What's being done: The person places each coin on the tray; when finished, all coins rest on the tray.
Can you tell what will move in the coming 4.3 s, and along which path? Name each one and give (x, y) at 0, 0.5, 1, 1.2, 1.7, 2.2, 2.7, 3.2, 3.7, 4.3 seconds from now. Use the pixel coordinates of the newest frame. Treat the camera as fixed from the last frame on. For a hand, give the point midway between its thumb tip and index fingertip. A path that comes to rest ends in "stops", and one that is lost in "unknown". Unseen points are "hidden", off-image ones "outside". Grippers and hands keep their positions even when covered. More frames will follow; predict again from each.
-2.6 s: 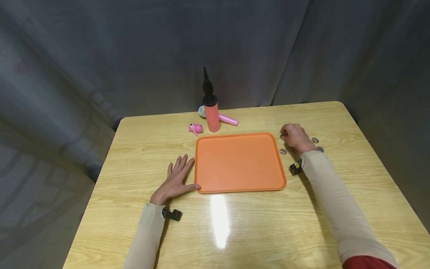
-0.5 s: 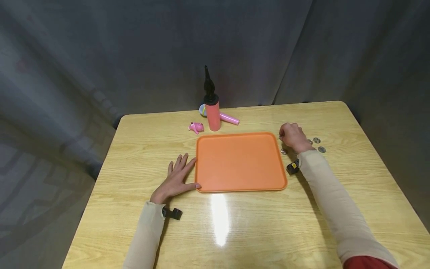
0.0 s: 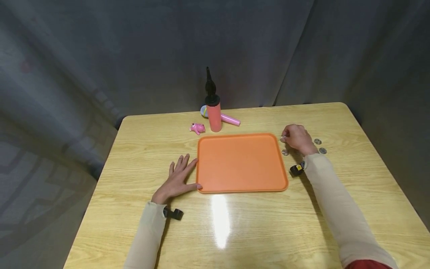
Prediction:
silver coin: (283, 140) (280, 135) (270, 135) (262, 136) (245, 141) (228, 145) (219, 147) (216, 146) stops
right hand: (286, 139) (285, 132) (274, 132) (267, 133) (249, 138) (231, 144) (221, 145) (216, 145) (214, 146) (221, 141)

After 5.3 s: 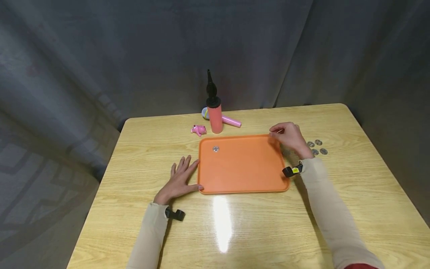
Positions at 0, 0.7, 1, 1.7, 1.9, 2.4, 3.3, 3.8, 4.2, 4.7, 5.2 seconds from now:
right hand: (274, 132) (295, 138) stops

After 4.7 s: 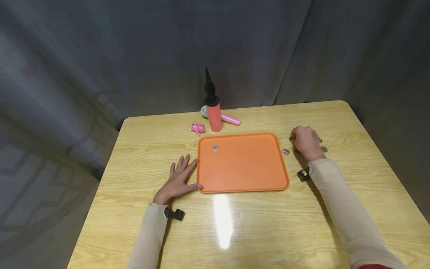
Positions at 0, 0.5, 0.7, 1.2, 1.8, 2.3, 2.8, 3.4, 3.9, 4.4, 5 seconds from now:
silver coin: (292, 140) (292, 140) (291, 140) (291, 140) (290, 141) (288, 140) (276, 138) (251, 140) (233, 145) (227, 146) (226, 147)
right hand: (295, 139) (295, 139) (294, 138) (294, 140) (294, 141) (292, 138) (281, 135) (254, 138) (236, 143) (230, 144) (230, 143)

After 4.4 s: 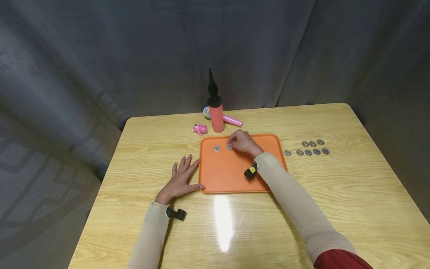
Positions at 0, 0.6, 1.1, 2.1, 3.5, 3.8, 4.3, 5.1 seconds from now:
right hand: (232, 145) (232, 144) (242, 135) (301, 134) (309, 141) (308, 140) (307, 139) (312, 138)

